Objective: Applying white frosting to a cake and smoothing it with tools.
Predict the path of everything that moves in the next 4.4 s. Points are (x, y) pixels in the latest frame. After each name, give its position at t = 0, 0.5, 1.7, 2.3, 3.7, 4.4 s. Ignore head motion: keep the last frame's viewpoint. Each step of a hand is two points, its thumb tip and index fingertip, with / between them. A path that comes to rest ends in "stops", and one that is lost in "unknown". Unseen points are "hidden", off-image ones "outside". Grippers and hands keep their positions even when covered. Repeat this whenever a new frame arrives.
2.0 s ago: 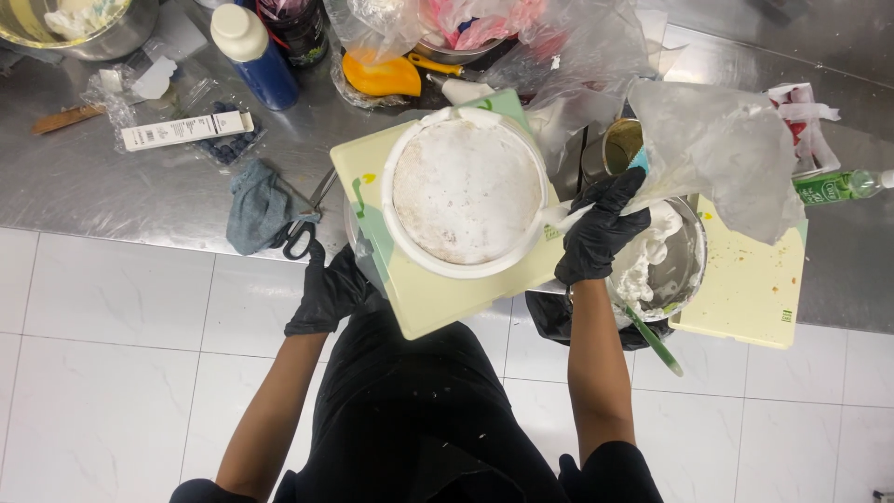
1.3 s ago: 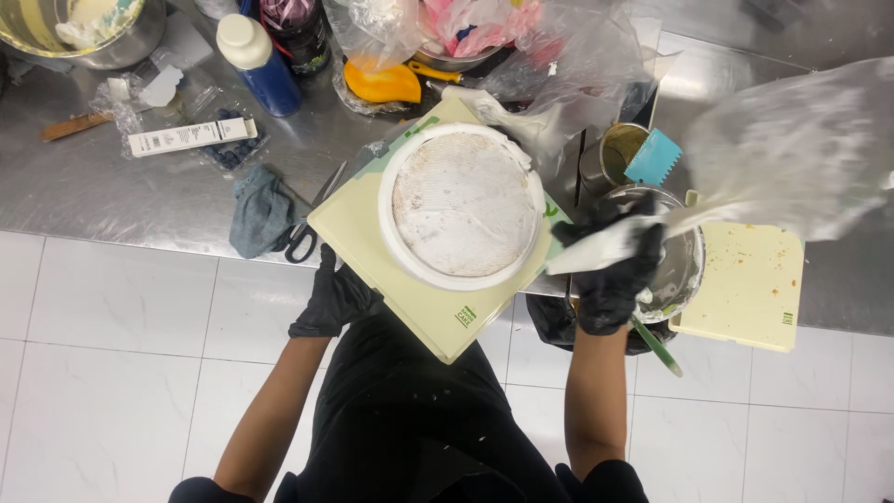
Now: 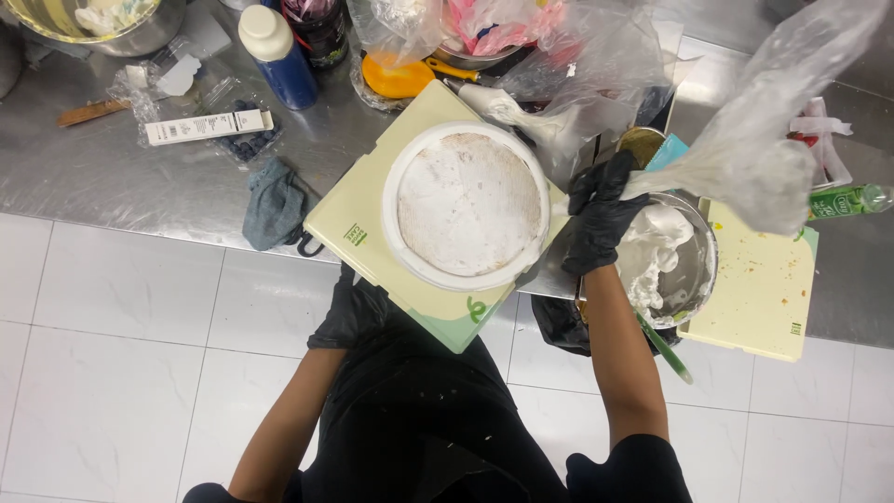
round white cake on a square yellow board: (467, 207) (454, 207) (448, 224) (417, 209) (417, 209) (435, 210)
clear piping bag of white frosting: (668, 179) (593, 154) (617, 78) (596, 78) stops
green-handled spatula: (657, 342) (657, 342) hidden (626, 342) (628, 309) (490, 267)
left hand: (350, 264)/(382, 261) (335, 251)/(379, 253) (324, 253)/(368, 257) (389, 276)/(395, 260) (393, 269)/(399, 247) (392, 257)/(394, 230)
right hand: (622, 155)/(600, 182) (516, 144)/(506, 133) (569, 89)/(567, 94) (640, 351)/(669, 324) (621, 317)/(615, 305) (518, 331)/(517, 294)

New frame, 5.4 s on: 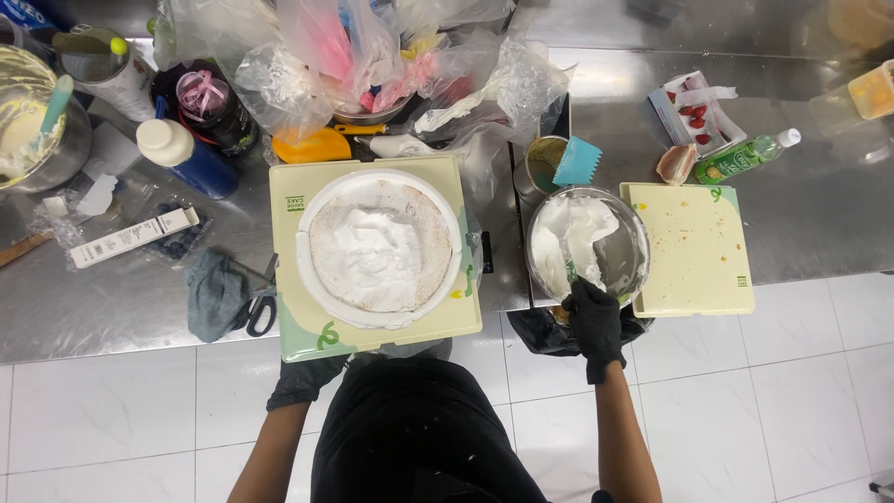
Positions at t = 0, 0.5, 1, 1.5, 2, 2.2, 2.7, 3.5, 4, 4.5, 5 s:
round white cake on a square yellow board: (379, 249) (377, 248) (378, 250) (408, 243) (393, 236) (376, 237) (366, 236) (391, 234) (421, 227) stops
green-handled spatula: (573, 272) (563, 283) (577, 270) (551, 274) (587, 301) (584, 305) (578, 317) stops
left hand: (365, 328)/(331, 282) (359, 326)/(337, 289) (357, 318)/(310, 264) (315, 319)/(353, 307) (320, 319)/(357, 305) (279, 331)/(315, 317) (290, 333)/(331, 319) (320, 307)/(349, 304) (273, 349)/(313, 336) (282, 418)/(301, 398) (155, 451)/(177, 434)
right hand: (573, 285)/(569, 279) (565, 302)/(562, 297) (578, 319)/(587, 295) (588, 318)/(581, 297) (591, 310)/(599, 317) (584, 319)/(596, 313) (464, 347)/(486, 318) (438, 354)/(433, 352) (439, 382)/(435, 392) (426, 373)/(413, 368) (399, 342)/(389, 339)

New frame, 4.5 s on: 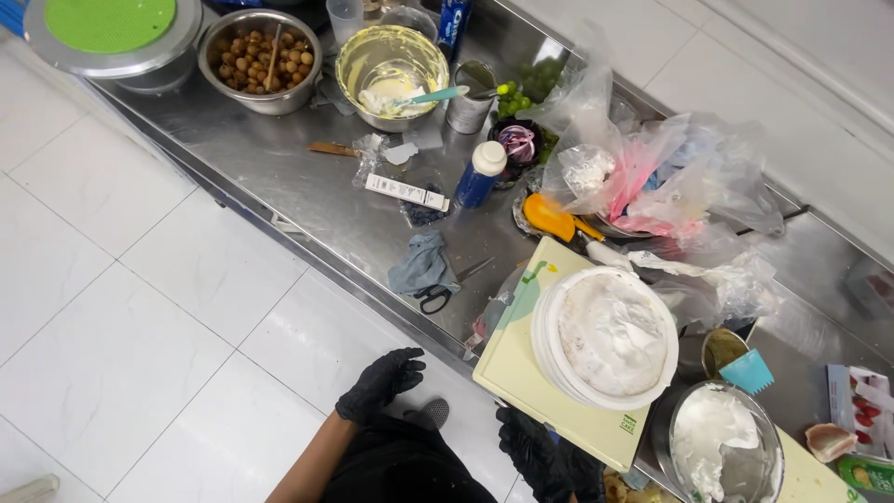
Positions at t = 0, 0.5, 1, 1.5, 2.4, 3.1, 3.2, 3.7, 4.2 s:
wooden-handled palette knife: (345, 149) (345, 149) (345, 149) (345, 149) (300, 174) (339, 265) (357, 269) (424, 287) (441, 282)
blue-grey cloth: (422, 264) (422, 264) (422, 264) (422, 264) (422, 264) (422, 264) (422, 264) (422, 264) (429, 222)
left hand: (401, 351)/(419, 351) (312, 295)/(329, 297) (247, 218)/(266, 224) (330, 160)/(327, 129) (289, 204)/(302, 218) (334, 261)/(352, 270) (358, 266)/(371, 279) (404, 252)/(417, 257) (419, 250)/(420, 226)
right hand: (521, 418)/(509, 407) (507, 380)/(499, 372) (504, 357)/(497, 340) (447, 459)/(445, 431) (333, 282)/(328, 273) (322, 304)/(324, 295) (339, 312)/(340, 301) (410, 324)/(406, 312) (436, 317)/(432, 307)

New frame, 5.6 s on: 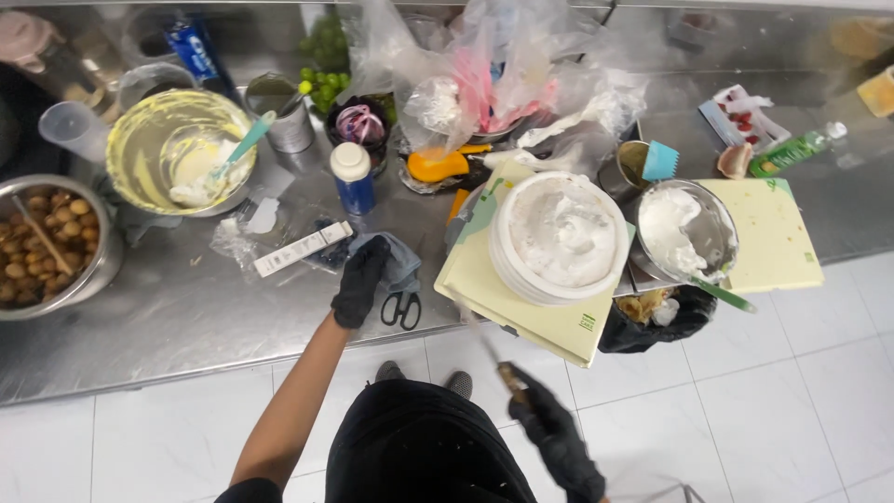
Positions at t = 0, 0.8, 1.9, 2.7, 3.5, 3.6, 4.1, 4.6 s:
round white cake on a square yellow board: (557, 240) (565, 238) (568, 232) (567, 221) (556, 220) (559, 218) (562, 222) (562, 234)
wooden-handled palette knife: (500, 366) (609, 273) (617, 277) (594, 262) (624, 242) (607, 249) (597, 256) (620, 263)
blue-grey cloth: (391, 257) (422, 247) stops
left hand: (382, 253)/(388, 246) (437, 294)/(470, 293) (427, 280)/(462, 281) (448, 271)/(473, 266) (422, 279)/(458, 280) (431, 277)/(471, 278) (440, 282)/(476, 289) (431, 284)/(451, 287)
right hand: (517, 411)/(515, 371) (659, 319)/(636, 283) (672, 313)/(647, 284) (629, 305)/(620, 274) (656, 293)/(654, 262) (632, 290)/(632, 260) (623, 296)/(622, 264) (642, 301)/(647, 275)

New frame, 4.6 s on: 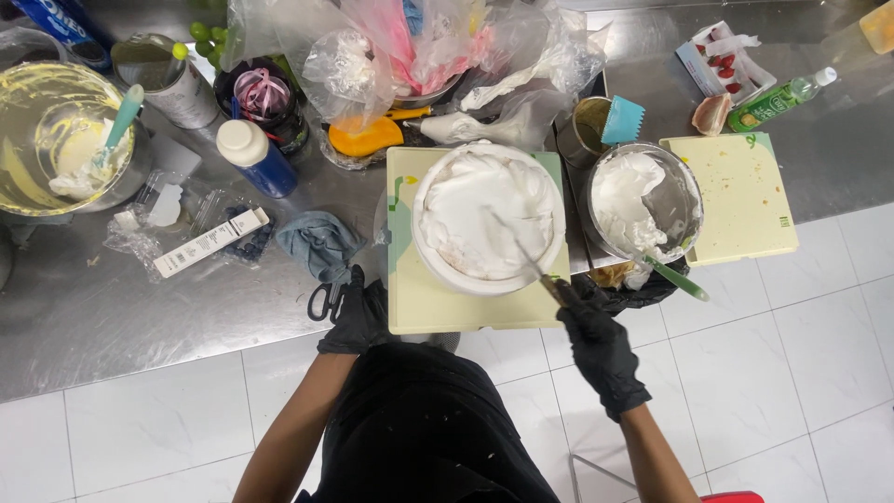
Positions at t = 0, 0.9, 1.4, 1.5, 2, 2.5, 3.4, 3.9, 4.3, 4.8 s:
round white cake on a square yellow board: (487, 219) (485, 222) (478, 219) (477, 219) (473, 213) (468, 219) (478, 228) (482, 226) (487, 223) (491, 222)
wooden-handled palette knife: (535, 267) (518, 305) (531, 283) (529, 289) (548, 266) (558, 260) (552, 289) (570, 274) (530, 299) (537, 295)
left hand: (358, 270)/(384, 270) (370, 284)/(399, 283) (382, 282)/(420, 286) (374, 279)/(415, 282) (376, 276)/(410, 275) (404, 287)/(401, 254) (369, 268)/(387, 256) (383, 272)/(400, 260) (450, 306)/(438, 275) (447, 302)/(442, 277)
right hand: (559, 310)/(560, 286) (557, 368)/(551, 349) (557, 344)/(558, 316) (553, 348)/(555, 319) (572, 324)/(573, 308) (588, 318)/(586, 288) (572, 347)/(569, 342) (589, 335)/(587, 325) (556, 361)/(560, 343) (578, 347)/(574, 334)

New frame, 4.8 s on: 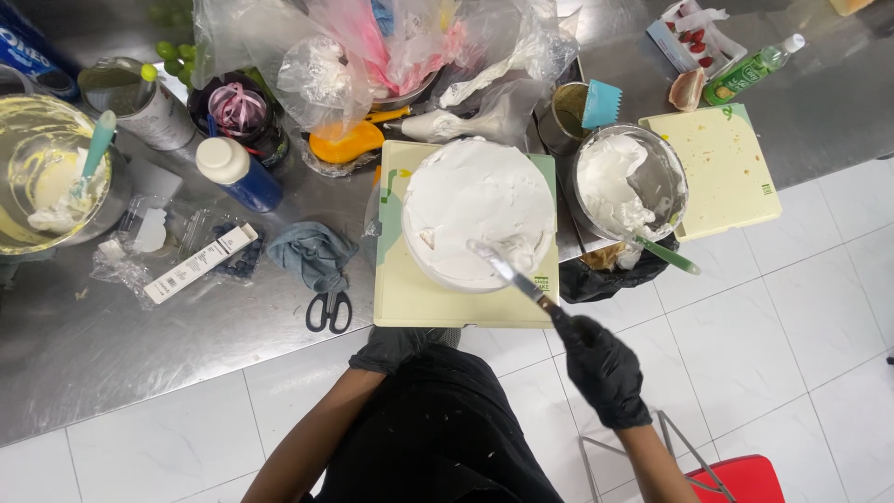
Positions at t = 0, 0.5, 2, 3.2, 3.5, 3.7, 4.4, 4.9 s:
round white cake on a square yellow board: (478, 217) (471, 216) (469, 209) (455, 203) (456, 210) (454, 214) (465, 221) (474, 224)
wooden-handled palette knife: (528, 286) (542, 274) (532, 263) (533, 224) (513, 268) (538, 247) (535, 273) (525, 280)
left hand: (439, 300)/(433, 275) (437, 292)/(427, 262) (367, 279)/(407, 279) (355, 277)/(386, 280) (389, 286)/(417, 279) (389, 283)/(416, 278) (404, 290)/(417, 278) (416, 295)/(404, 266)
right hand: (572, 334)/(568, 322) (590, 328)/(583, 311) (554, 329)/(552, 309) (555, 279)/(552, 242) (536, 319)/(529, 310) (569, 304)/(563, 270) (554, 337)/(558, 308) (545, 343)/(546, 310)

